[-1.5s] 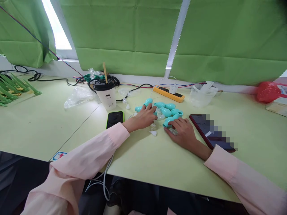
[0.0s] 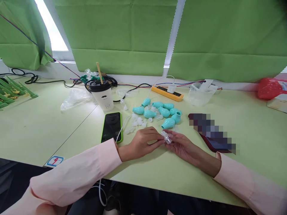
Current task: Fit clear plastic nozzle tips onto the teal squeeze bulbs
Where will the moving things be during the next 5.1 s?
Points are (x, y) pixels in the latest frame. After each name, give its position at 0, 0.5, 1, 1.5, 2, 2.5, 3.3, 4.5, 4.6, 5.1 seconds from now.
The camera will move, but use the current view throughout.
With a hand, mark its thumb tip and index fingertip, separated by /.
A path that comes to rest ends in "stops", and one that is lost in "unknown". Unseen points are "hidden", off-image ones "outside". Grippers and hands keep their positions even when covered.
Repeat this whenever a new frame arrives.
clear plastic connector tube: (166, 137) (168, 141) (167, 141) (167, 143) (168, 143) (169, 143) (162, 142) (161, 143) (161, 143) (158, 137)
left hand: (165, 141)/(166, 142) (164, 146)/(168, 145) (164, 147)/(167, 145) (163, 147)/(164, 146) (164, 147)/(168, 142) (163, 147)/(167, 141) (165, 149)/(164, 137) (165, 149)/(164, 139) (165, 150)/(165, 139) (161, 142)/(163, 132)
right hand: (168, 135)/(164, 130) (167, 139)/(167, 138) (166, 138)/(168, 140) (166, 139)/(169, 142) (167, 138)/(169, 143) (167, 137)/(163, 144) (168, 140)/(160, 149) (167, 142)/(161, 150) (166, 142)/(161, 150) (175, 128)/(166, 120)

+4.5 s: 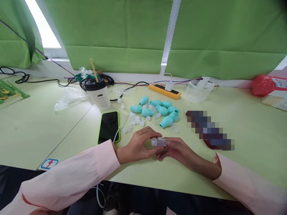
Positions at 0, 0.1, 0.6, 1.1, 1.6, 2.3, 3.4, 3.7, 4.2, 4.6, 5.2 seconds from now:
teal squeeze bulb: (167, 122) (167, 122) (167, 122) (170, 125) (173, 132) (173, 136) (171, 138) (172, 140) (171, 137) (173, 138) (168, 139)
clear plastic connector tube: (159, 142) (159, 142) (155, 136) (151, 126) (155, 133) (156, 133) (156, 138) (157, 140) (156, 137) (157, 137) (154, 136)
left hand: (163, 148)/(162, 138) (163, 149)/(163, 138) (159, 141)/(160, 131) (155, 132)/(155, 120) (155, 134)/(157, 130) (157, 134)/(158, 131) (157, 143)/(161, 135) (157, 145)/(162, 138) (157, 140)/(159, 135) (158, 140)/(160, 136) (160, 143)/(158, 134)
right hand: (165, 141)/(159, 149) (164, 141)/(159, 149) (173, 126)/(164, 118) (169, 131)/(169, 125) (172, 139)/(169, 126) (171, 145)/(172, 128) (169, 139)/(165, 138) (169, 136)/(172, 144) (170, 131)/(165, 134) (168, 134)/(171, 142) (168, 130)/(164, 145)

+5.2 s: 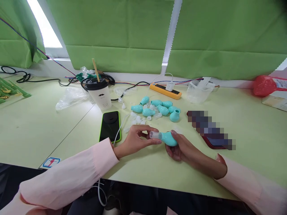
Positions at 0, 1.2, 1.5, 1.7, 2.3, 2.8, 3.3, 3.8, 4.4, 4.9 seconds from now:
teal squeeze bulb: (170, 139) (145, 133) (140, 131) (141, 132) (142, 133) (143, 135) (145, 134) (147, 137) (146, 138) (147, 140)
clear plastic connector tube: (156, 136) (143, 120) (139, 117) (140, 118) (145, 120) (148, 121) (155, 129) (158, 134) (157, 136) (158, 139)
translucent white nozzle tip: hidden hidden (151, 133) (151, 133) (151, 133) (152, 133) (163, 132) (166, 133) (165, 136) (164, 138)
clear plastic connector tube: hidden (179, 129) (170, 128) hidden hidden hidden hidden hidden hidden (166, 128)
left hand: (161, 142)/(159, 133) (145, 118)/(149, 121) (140, 118)/(141, 119) (141, 120)/(140, 119) (144, 122)/(145, 121) (149, 124)/(148, 122) (156, 132)/(153, 131) (157, 138)/(156, 137) (159, 140)/(156, 140) (159, 142)/(158, 145)
right hand: (169, 130)/(166, 145) (175, 130)/(175, 125) (169, 129)/(167, 123) (163, 131)/(156, 125) (158, 131)/(151, 126) (153, 135)/(150, 134) (164, 136)/(162, 130) (165, 139)/(170, 131) (167, 141)/(170, 135) (166, 143)/(171, 138)

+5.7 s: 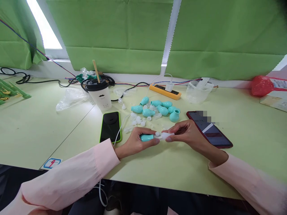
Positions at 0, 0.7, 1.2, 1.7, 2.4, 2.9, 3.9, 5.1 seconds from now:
teal squeeze bulb: (147, 138) (186, 131) (181, 124) stops
clear plastic connector tube: (158, 136) (188, 121) (185, 117) stops
translucent white nozzle tip: (166, 136) (190, 116) (188, 111) (189, 113) stops
clear plastic connector tube: (166, 128) (166, 128) (166, 128) (164, 134) (162, 142) (161, 139) (161, 140) (158, 139)
left hand: (160, 142)/(158, 142) (157, 134)/(160, 134) (150, 132)/(153, 133) (156, 141)/(159, 129) (150, 132)/(150, 134) (158, 137)/(158, 134) (158, 139)/(161, 137) (160, 143)/(159, 136)
right hand: (166, 142)/(169, 135) (190, 110)/(189, 111) (187, 108)/(187, 107) (165, 138)/(157, 135) (160, 147)/(155, 140) (158, 144)/(158, 135) (159, 142)/(159, 134) (157, 142)/(155, 137)

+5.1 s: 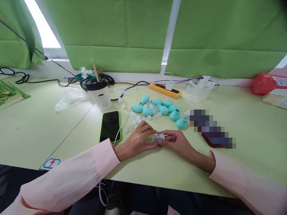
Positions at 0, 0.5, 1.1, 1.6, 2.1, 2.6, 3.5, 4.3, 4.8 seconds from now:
teal squeeze bulb: (148, 112) (148, 112) (148, 112) (148, 112) (149, 119) (148, 128) (151, 132) stops
clear plastic connector tube: (158, 139) (159, 138) (159, 139) (161, 138) (165, 134) (164, 135) (163, 138) stops
left hand: (160, 143)/(159, 135) (161, 143)/(160, 132) (162, 146)/(161, 137) (147, 115)/(152, 109) (150, 125)/(152, 115) (149, 128)/(154, 123) (156, 139)/(155, 129) stops
right hand: (157, 141)/(155, 136) (159, 142)/(156, 136) (159, 143)/(157, 137) (160, 140)/(160, 136) (163, 137)/(165, 134) (162, 136)/(160, 136) (160, 140)/(164, 144) (161, 132)/(164, 144) (161, 131)/(165, 144)

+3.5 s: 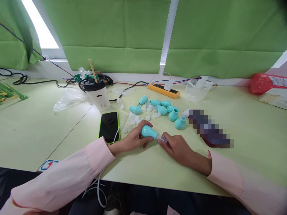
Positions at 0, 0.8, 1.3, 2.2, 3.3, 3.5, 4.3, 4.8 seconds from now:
teal squeeze bulb: (149, 132) (149, 132) (150, 133) (158, 134) (170, 132) (172, 133) (172, 135) (171, 138)
clear plastic connector tube: (161, 139) (160, 137) (161, 137) (169, 123) (156, 130) (158, 129) (157, 132) (156, 137)
translucent white nozzle tip: hidden hidden hidden (142, 123) (144, 122) (148, 125) (150, 130) (149, 135)
left hand: (154, 139)/(153, 129) (154, 137)/(152, 129) (154, 139)/(152, 129) (157, 142)/(158, 129) (143, 124)/(144, 124) (146, 125)/(145, 123) (150, 133)/(150, 128) (149, 138)/(151, 134)
right hand: (159, 140)/(163, 144) (160, 132)/(163, 145) (159, 131)/(163, 144) (161, 135)/(159, 131) (167, 129)/(166, 129) (168, 130)/(169, 129) (161, 136)/(162, 133) (160, 140)/(161, 136)

